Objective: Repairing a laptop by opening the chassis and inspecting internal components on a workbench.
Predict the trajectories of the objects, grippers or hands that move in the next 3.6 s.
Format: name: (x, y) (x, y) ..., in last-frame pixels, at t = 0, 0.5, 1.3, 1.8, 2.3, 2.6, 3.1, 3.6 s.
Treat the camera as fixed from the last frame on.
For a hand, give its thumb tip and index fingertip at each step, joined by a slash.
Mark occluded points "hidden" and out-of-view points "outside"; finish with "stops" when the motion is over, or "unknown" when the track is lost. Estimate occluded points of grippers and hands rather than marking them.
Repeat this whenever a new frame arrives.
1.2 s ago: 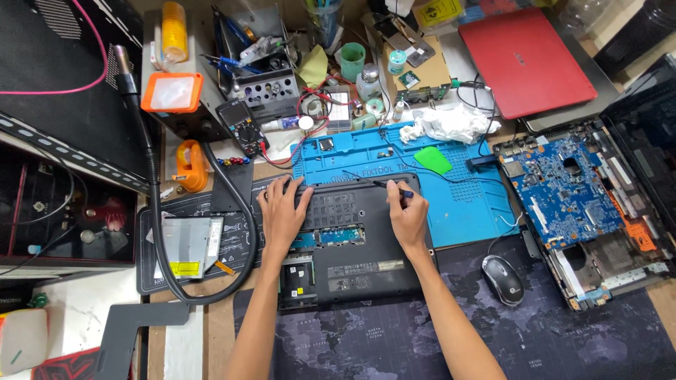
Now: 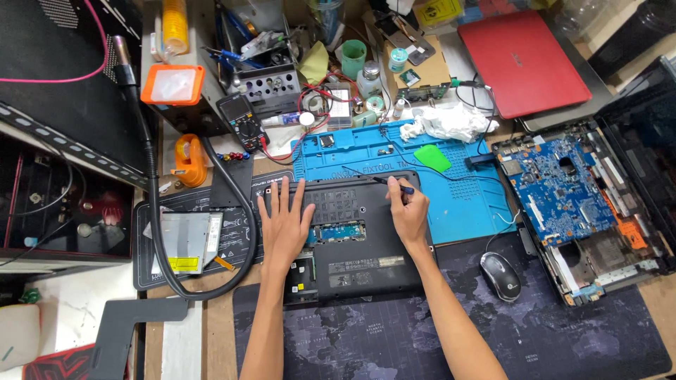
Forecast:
small dark blue screwdriver: (395, 186) (336, 151) (246, 100) hidden hidden hidden hidden hidden
right hand: (394, 179)/(389, 202) (326, 150)/(327, 160) (246, 103)/(249, 100) (267, 133)/(267, 126) (338, 203)/(341, 179) (366, 221)/(367, 195) (393, 233)/(419, 208) (397, 234)/(418, 211)

